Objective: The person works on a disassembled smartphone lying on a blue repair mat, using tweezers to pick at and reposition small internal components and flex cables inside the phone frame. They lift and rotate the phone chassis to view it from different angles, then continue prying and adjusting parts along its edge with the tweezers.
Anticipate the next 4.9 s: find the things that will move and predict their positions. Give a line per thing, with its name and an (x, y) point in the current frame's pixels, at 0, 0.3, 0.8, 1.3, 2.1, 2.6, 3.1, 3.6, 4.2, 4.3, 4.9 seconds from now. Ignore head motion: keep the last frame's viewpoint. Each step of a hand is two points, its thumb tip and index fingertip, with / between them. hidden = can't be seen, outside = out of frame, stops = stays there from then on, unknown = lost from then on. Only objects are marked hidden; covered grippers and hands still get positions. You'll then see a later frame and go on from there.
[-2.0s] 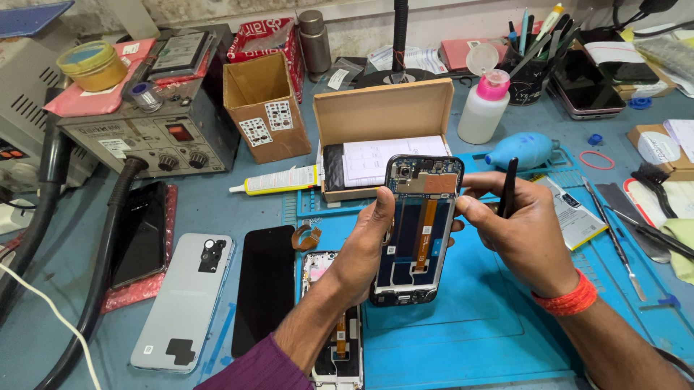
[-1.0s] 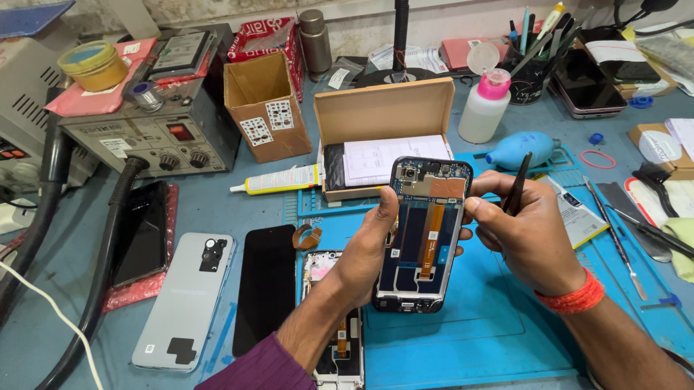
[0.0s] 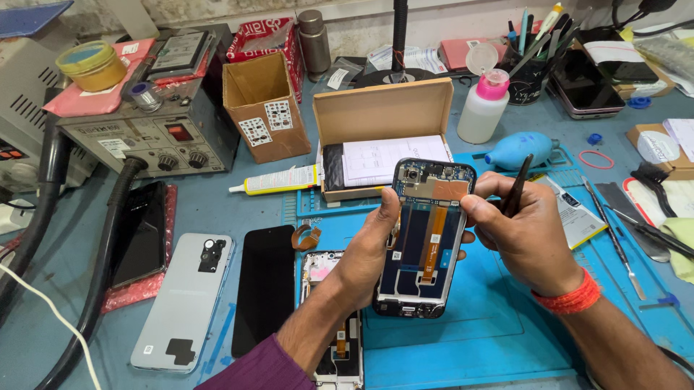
left hand: (382, 188)/(456, 197) (376, 183)/(456, 192) (367, 181)/(445, 192) (371, 184)/(451, 195) (371, 183)/(446, 193) (366, 181)/(447, 196) (370, 183)/(446, 192) stops
right hand: (472, 200)/(467, 211) (485, 192)/(469, 205) (456, 217)/(452, 209) (468, 203)/(458, 213) (466, 209)/(458, 212) (467, 208)/(454, 205) (467, 209)/(456, 208) (470, 208)/(457, 208) (463, 211)/(456, 210) (464, 211)/(458, 204) (458, 207)/(460, 205)

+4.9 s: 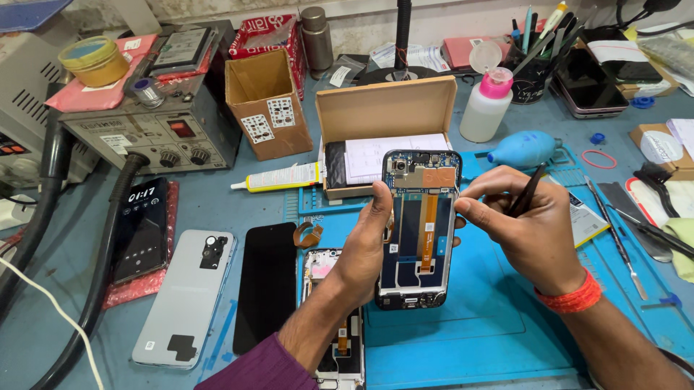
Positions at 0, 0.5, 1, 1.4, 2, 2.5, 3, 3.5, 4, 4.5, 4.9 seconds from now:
open smartphone chassis with orange flex cable: (419, 230) (418, 232) (415, 232) (416, 232) (420, 236) (423, 244) (420, 242) (419, 239) (423, 244) (421, 258) (419, 261)
black tweezers: (523, 198) (521, 192) (509, 199) (509, 200) (504, 200) (506, 198) (507, 196) (507, 197) (509, 197) (496, 207) (495, 209)
left hand: (375, 183)/(448, 191) (413, 204)/(438, 192) (429, 216)/(430, 186) (429, 219)/(430, 188) (429, 226)/(432, 198) (435, 231)/(438, 202) (432, 229)/(435, 198) (429, 226)/(430, 195) (437, 232)/(440, 198) (444, 225)/(412, 177) (447, 224)/(412, 182)
right hand: (461, 205)/(463, 204) (469, 206)/(462, 197) (459, 223)/(451, 207) (459, 225)/(452, 210) (458, 223)/(459, 212) (462, 216)/(464, 219) (464, 208)/(462, 216) (460, 218)/(457, 217) (467, 211)/(467, 223) (456, 224)/(463, 230) (452, 226)/(463, 236)

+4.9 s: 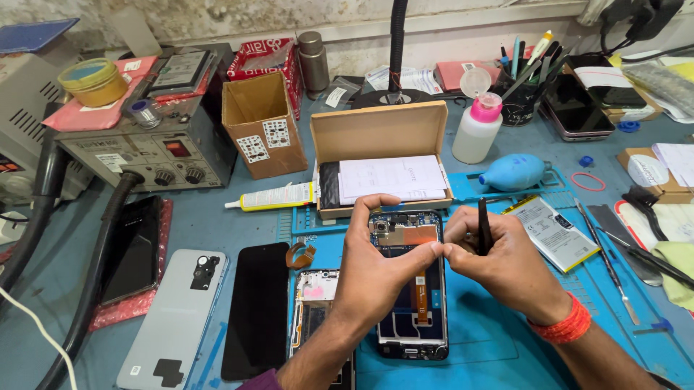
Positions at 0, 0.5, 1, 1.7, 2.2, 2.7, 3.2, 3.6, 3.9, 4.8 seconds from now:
open smartphone chassis with orange flex cable: (410, 285) (405, 288) (403, 287) (403, 286) (391, 281) (392, 284) stops
black tweezers: (485, 233) (481, 235) (480, 236) (481, 235) (467, 232) (541, 219) (524, 226) (523, 229) (524, 230) (532, 215)
left hand: (437, 249)/(403, 205) (429, 250)/(399, 216) (428, 248)/(398, 216) (431, 249)/(399, 213) (421, 244)/(389, 209) (422, 248)/(392, 213) (425, 252)/(397, 217) (427, 253)/(398, 218) (427, 252)/(397, 217) (423, 249)/(394, 216)
right hand: (443, 250)/(454, 259) (441, 254)/(450, 261) (439, 253)/(451, 262) (444, 254)/(451, 262) (456, 217)/(453, 239) (492, 217)/(490, 207) (487, 228)/(486, 217) (489, 230)/(486, 219) (488, 231)/(487, 221) (502, 220)/(489, 207)

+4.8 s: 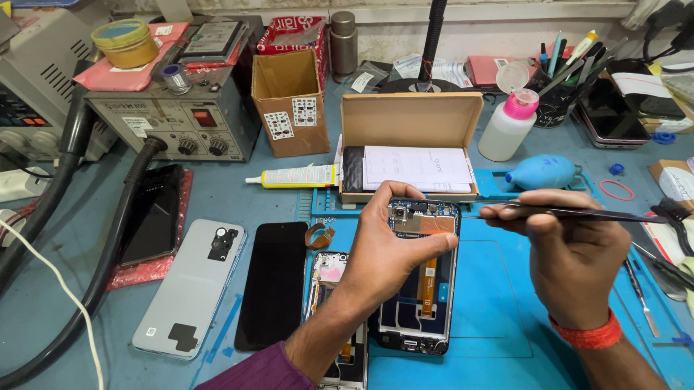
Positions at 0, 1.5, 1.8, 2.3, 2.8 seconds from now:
black tweezers: (573, 213) (520, 223) (512, 216) (510, 209) (505, 212)
left hand: (452, 239)/(424, 203) (457, 251)/(431, 212) (459, 252)/(433, 214) (463, 256)/(436, 216) (464, 251)/(436, 212)
right hand: (541, 216)/(525, 202) (475, 231)/(469, 214) (472, 237)/(464, 222) stops

